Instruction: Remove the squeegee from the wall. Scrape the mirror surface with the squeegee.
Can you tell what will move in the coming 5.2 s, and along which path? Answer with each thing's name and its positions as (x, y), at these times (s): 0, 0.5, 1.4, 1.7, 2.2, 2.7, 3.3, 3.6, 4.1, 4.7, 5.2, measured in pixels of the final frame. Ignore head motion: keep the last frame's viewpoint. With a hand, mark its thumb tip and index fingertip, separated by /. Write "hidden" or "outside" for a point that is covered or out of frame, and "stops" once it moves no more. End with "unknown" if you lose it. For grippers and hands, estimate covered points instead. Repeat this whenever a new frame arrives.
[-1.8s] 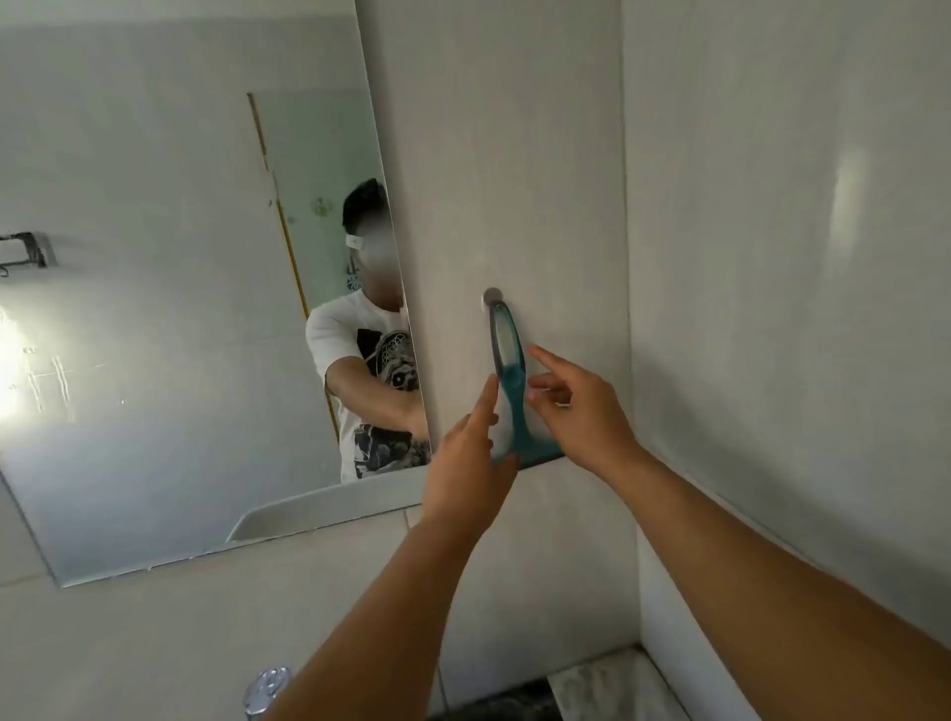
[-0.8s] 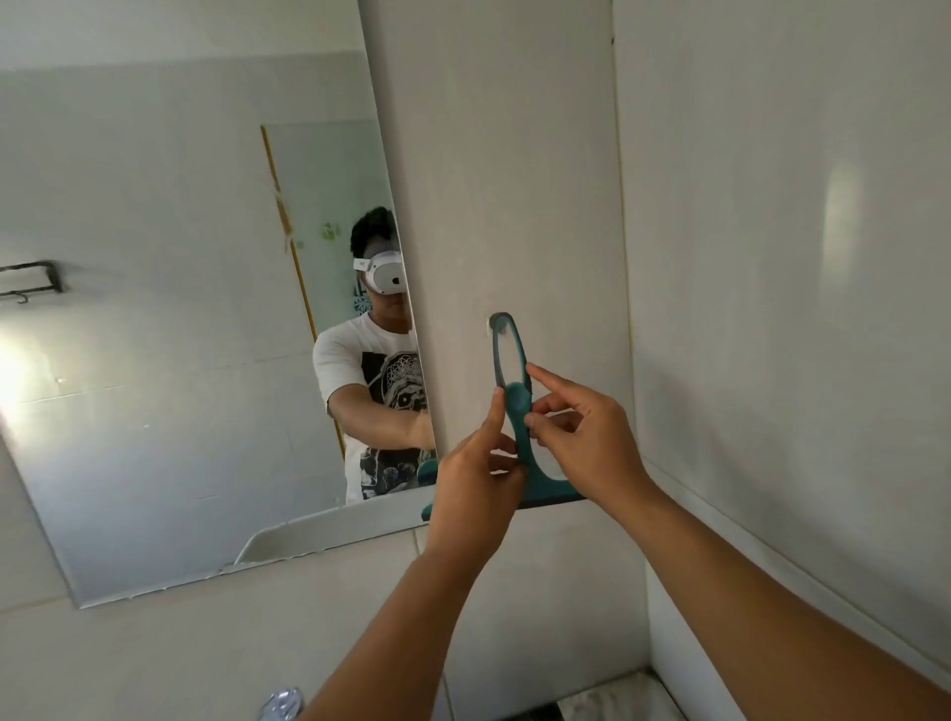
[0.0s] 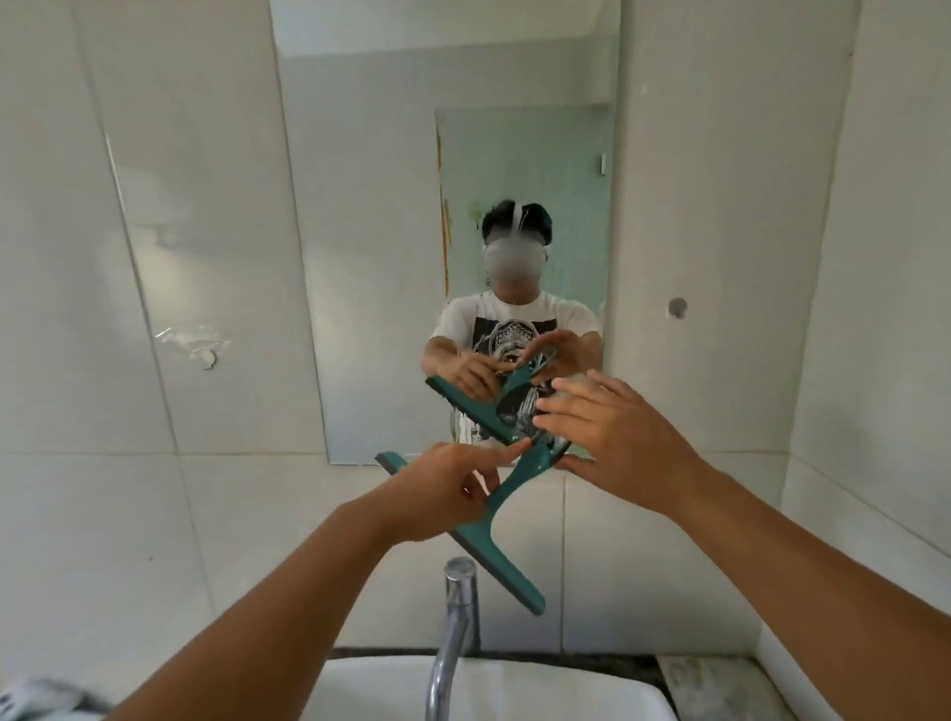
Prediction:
teal squeegee: (501, 494) (391, 457) (355, 170) (320, 98) (278, 55) (275, 51) (290, 61) (284, 53) (367, 45) (467, 61) (503, 105)
left hand: (487, 496)/(535, 442) (375, 463)/(390, 414) (305, 334)/(276, 270) (320, 323)/(285, 262) (322, 333)/(300, 274) (317, 298)/(279, 215) stops
right hand: (555, 464)/(539, 419) (460, 480)/(444, 430) (400, 234)/(416, 185) (381, 159)/(373, 105) (345, 100)/(328, 44) (340, 75)/(325, 31) (352, 66)/(325, 38) (343, 49)/(315, 23) (432, 52)/(406, 26) (528, 84)/(505, 46) (542, 156)/(543, 109)

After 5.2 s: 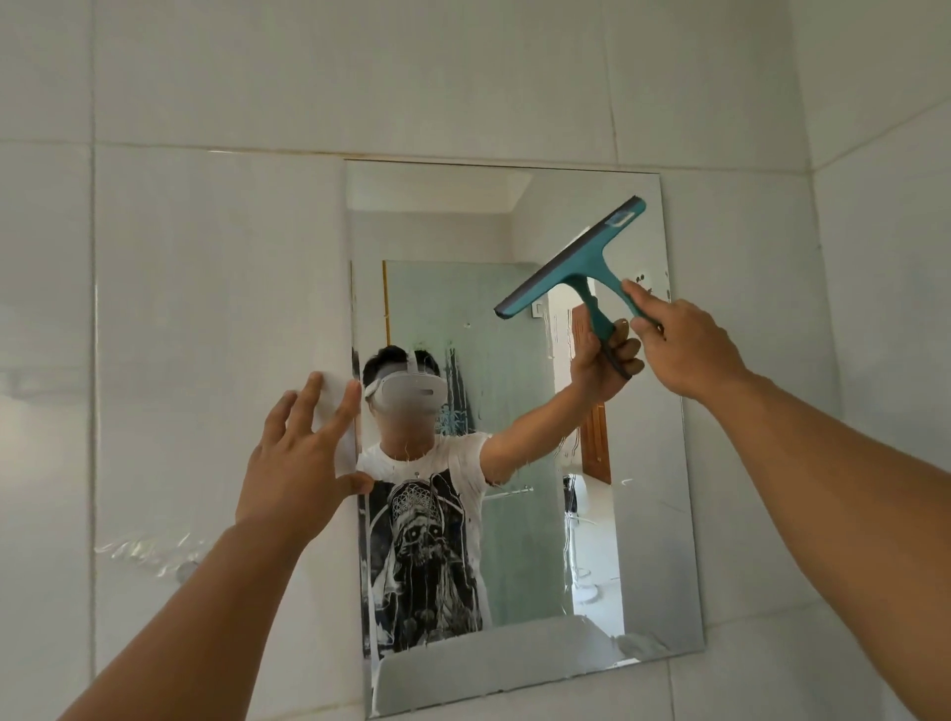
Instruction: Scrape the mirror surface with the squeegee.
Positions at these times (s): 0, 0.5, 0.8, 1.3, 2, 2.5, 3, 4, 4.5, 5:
teal squeegee: (597, 271) (618, 325) (601, 349) (516, 365) (451, 387) (462, 398) (486, 431) (685, 473) (647, 539) (518, 587)
left hand: (375, 475)/(351, 374) (374, 477)/(348, 377) (376, 474)/(352, 376) (373, 474)/(350, 377) (372, 477)/(341, 382) (348, 442)/(327, 366) (360, 419)/(356, 349) (358, 424)/(361, 366) (353, 425)/(358, 364) (354, 421)/(358, 359)
right hand: (634, 315)/(628, 275) (630, 378)/(638, 340) (588, 389)/(614, 356) (479, 400)/(523, 372) (440, 449)/(465, 394) (472, 463)/(484, 403) (521, 485)/(510, 424) (716, 533)/(710, 480) (628, 576)/(653, 536) (477, 625)/(521, 582)

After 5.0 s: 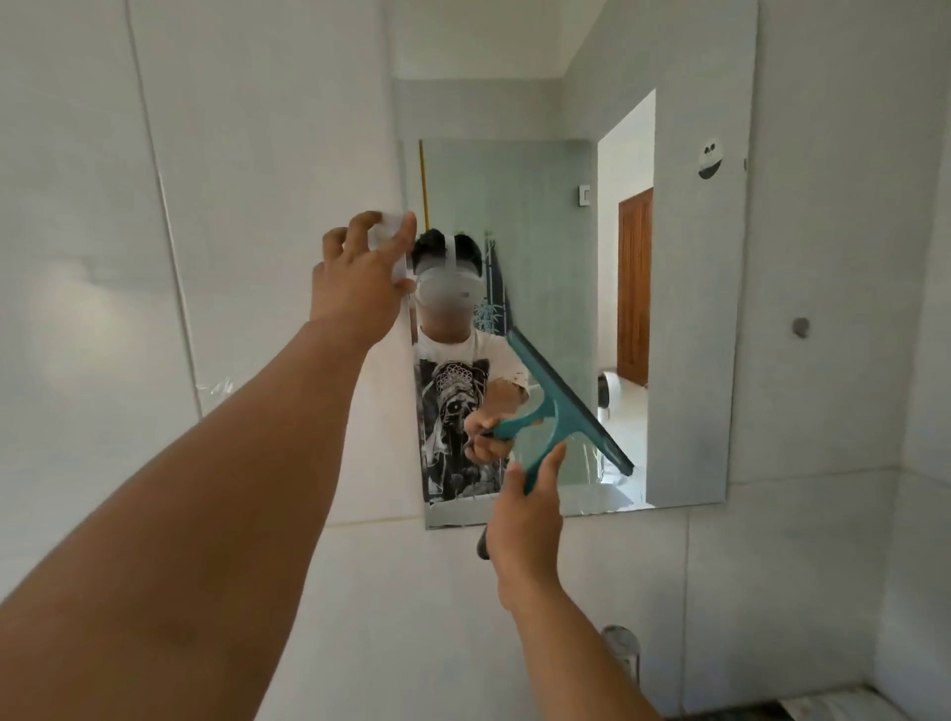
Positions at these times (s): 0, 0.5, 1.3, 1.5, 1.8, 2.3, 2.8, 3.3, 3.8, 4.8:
teal squeegee: (559, 433) (502, 458) (532, 473) (561, 478) (599, 464) (711, 457) (706, 509) (584, 538) (476, 563) (478, 658)
left hand: (406, 284)/(408, 221) (405, 280)/(407, 218) (423, 374)/(413, 300) (423, 372)/(414, 301) (422, 372)/(414, 303) (420, 374)/(414, 303) (418, 372)/(414, 302) (420, 370)/(411, 301) (416, 371)/(413, 301) (465, 562)/(483, 517)
right hand: (522, 460)/(562, 430) (466, 516)/(511, 471) (556, 529)/(560, 470) (606, 514)/(585, 462) (653, 486)/(621, 444) (754, 501)/(740, 444) (689, 553)/(708, 517) (552, 569)/(578, 541) (443, 606)/(478, 566) outside/(501, 649)

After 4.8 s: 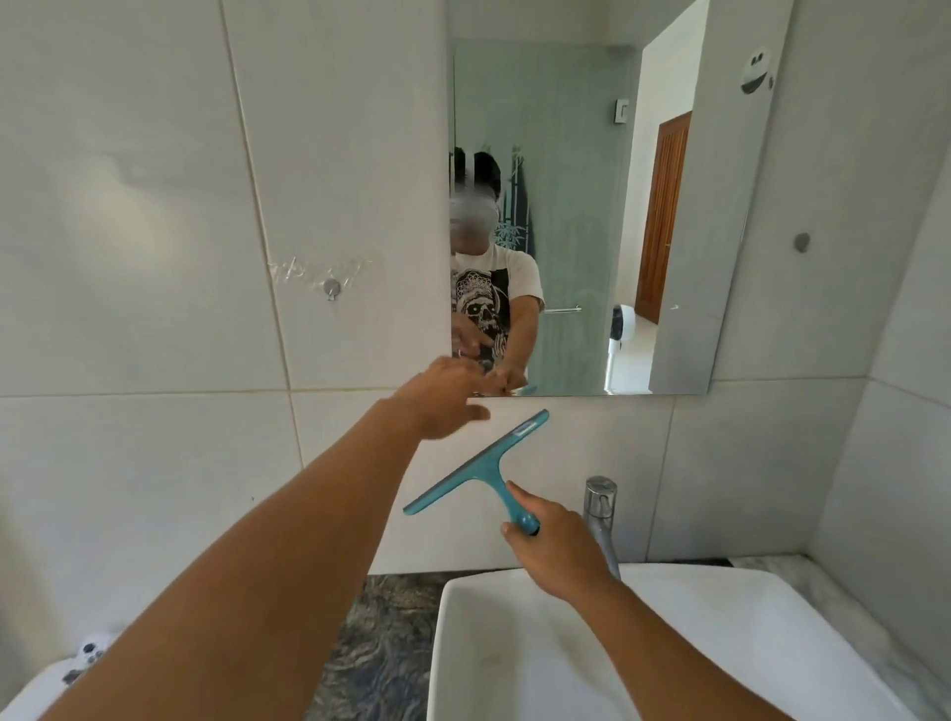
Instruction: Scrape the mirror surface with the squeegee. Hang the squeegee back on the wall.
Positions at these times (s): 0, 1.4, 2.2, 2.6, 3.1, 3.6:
teal squeegee: (493, 477) (552, 560) (658, 501) (746, 472) (837, 396) (817, 336)
left hand: (487, 412)/(502, 382) (557, 570)/(567, 539) (660, 515)/(659, 501) (731, 444)/(712, 404) (826, 369)/(813, 332) (809, 314)/(797, 284)
right hand: (500, 518)/(511, 475) (612, 555)/(601, 508) (667, 471)/(689, 433) (749, 439)/(755, 400) (841, 365)/(840, 334) (826, 309)/(824, 283)

